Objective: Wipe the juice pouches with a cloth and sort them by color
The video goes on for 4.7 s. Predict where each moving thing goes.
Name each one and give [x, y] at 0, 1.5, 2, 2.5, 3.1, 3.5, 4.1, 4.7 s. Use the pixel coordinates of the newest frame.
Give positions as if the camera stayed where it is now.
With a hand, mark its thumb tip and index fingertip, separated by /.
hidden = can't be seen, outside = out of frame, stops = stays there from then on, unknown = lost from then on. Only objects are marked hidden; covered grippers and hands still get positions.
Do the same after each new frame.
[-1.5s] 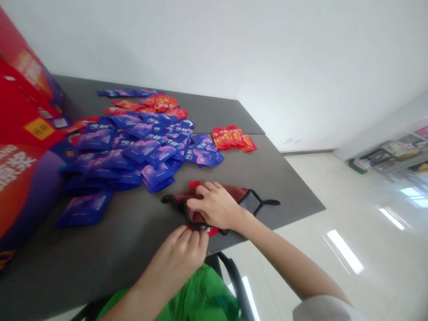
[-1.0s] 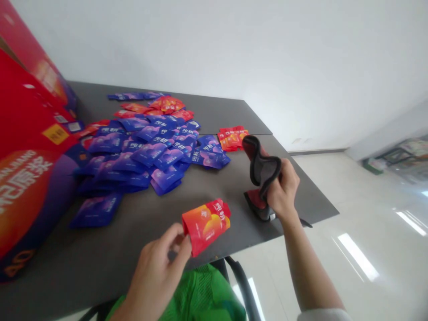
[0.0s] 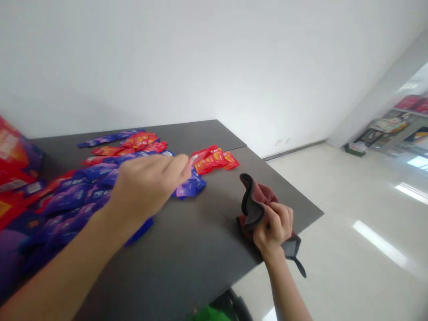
brown and gray cloth with black trim: [261, 212] [261, 207] [263, 211] [265, 208] [264, 207] [252, 217] [215, 233] [213, 234]
red juice pouch: [195, 159] [206, 157] [198, 160] stops
red juice pouch: [156, 147] [156, 147] [158, 146] [156, 146] [171, 169] [186, 245] [189, 252] [199, 255]
left hand: [189, 165]/[179, 171] [212, 159]/[213, 155] [168, 145]/[165, 142] [172, 147]/[169, 142] [169, 154]/[157, 135] [179, 252]/[174, 226] [170, 289]/[183, 275] [182, 295]/[193, 282]
right hand: [263, 211]/[259, 210] [266, 210]/[264, 207] [266, 214]/[265, 209] [267, 214]/[268, 207] [270, 203]/[270, 203] [260, 208]/[258, 210] [172, 242]/[173, 240] [174, 255]/[173, 253]

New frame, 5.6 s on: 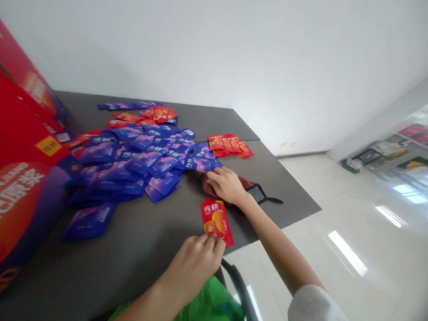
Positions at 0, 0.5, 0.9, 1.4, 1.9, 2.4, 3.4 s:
brown and gray cloth with black trim: [239, 186] [270, 181] [234, 204] [245, 192] [240, 193] [254, 191] [277, 196]
red juice pouch: [216, 222] [201, 218] [204, 221] [216, 225] [218, 225] [203, 220] [221, 118]
left hand: [210, 251]/[219, 245] [187, 228]/[179, 219] [188, 236]/[204, 230] [211, 247]/[221, 243] [215, 247]/[223, 247] [175, 242]/[173, 214] [218, 127]/[215, 120]
right hand: [212, 180]/[212, 183] [277, 168]/[278, 177] [233, 201]/[232, 206] [217, 187]/[215, 186] [209, 193]/[207, 192] [252, 175]/[249, 180] [278, 196]/[276, 192]

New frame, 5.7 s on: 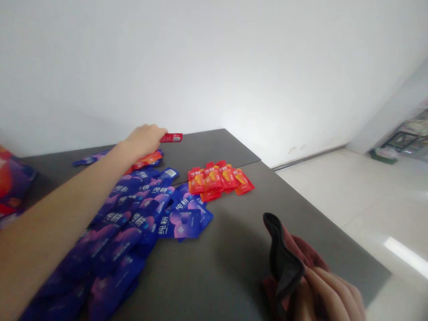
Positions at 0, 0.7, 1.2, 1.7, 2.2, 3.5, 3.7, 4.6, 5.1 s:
brown and gray cloth with black trim: [293, 266] outside outside outside outside outside outside [191, 313] [214, 303]
red juice pouch: [169, 137] outside [193, 312] [191, 308] hidden outside outside outside outside
left hand: [165, 138]/[165, 136] outside outside outside outside outside outside outside outside
right hand: [299, 270]/[296, 273] outside outside outside outside outside [255, 309]/[250, 307] outside/[122, 320] [152, 316]/[150, 303]

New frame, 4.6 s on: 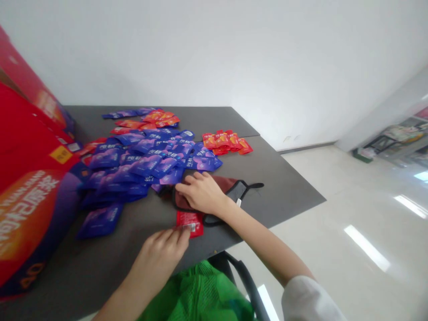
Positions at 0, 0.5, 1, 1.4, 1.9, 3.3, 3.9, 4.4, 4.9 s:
brown and gray cloth with black trim: [215, 194] [226, 196] [252, 189] [268, 187] [271, 195] [271, 191] [270, 190] [270, 188] [281, 196]
red juice pouch: [190, 221] [195, 218] [192, 221] [198, 217] [183, 230] [213, 144] [213, 144] hidden hidden
red juice pouch: hidden hidden hidden hidden hidden [179, 118] [201, 118] [230, 118] [230, 220]
left hand: [170, 240]/[184, 236] [183, 244]/[196, 241] [163, 250]/[147, 226] [203, 245]/[210, 209] [164, 254]/[190, 234] [192, 120]/[190, 118] unknown
right hand: [181, 196]/[177, 194] [191, 197]/[188, 195] [255, 172]/[251, 178] [277, 184]/[274, 185] [281, 185]/[276, 185] [275, 193]/[273, 193] unknown

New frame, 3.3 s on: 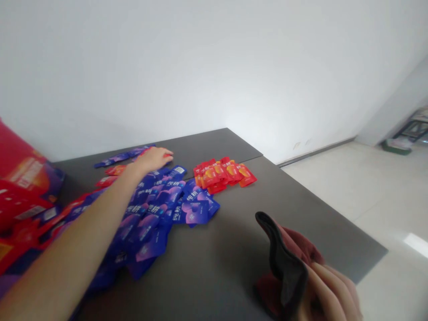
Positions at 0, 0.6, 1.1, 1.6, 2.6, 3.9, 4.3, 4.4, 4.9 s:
brown and gray cloth with black trim: [292, 266] [289, 262] [287, 259] [311, 304] [252, 309] [247, 301] [233, 319] [241, 269] [246, 289]
red juice pouch: [163, 158] [181, 159] [209, 161] [234, 319] outside [190, 311] [201, 320] outside outside

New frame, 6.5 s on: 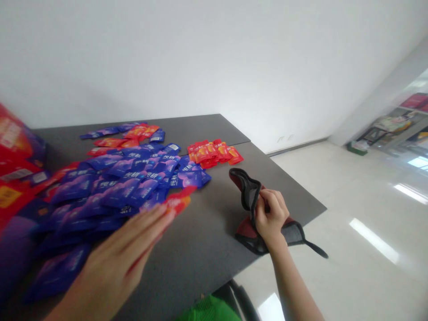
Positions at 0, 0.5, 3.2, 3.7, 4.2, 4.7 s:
brown and gray cloth with black trim: [255, 212] [260, 208] [262, 208] [269, 209] [250, 208] [230, 235]
red juice pouch: [169, 210] [211, 131] hidden hidden hidden hidden
red juice pouch: hidden hidden [206, 171] [206, 229] stops
left hand: [154, 245]/[174, 219] [216, 135]/[213, 129] [192, 170]/[208, 167] [187, 250]/[206, 222] [202, 271]/[206, 234] [188, 263]/[199, 255]
right hand: [259, 195]/[255, 196] [256, 199]/[253, 197] [269, 196]/[269, 196] [281, 200]/[279, 200] [254, 196]/[252, 197] [191, 230]/[193, 229]

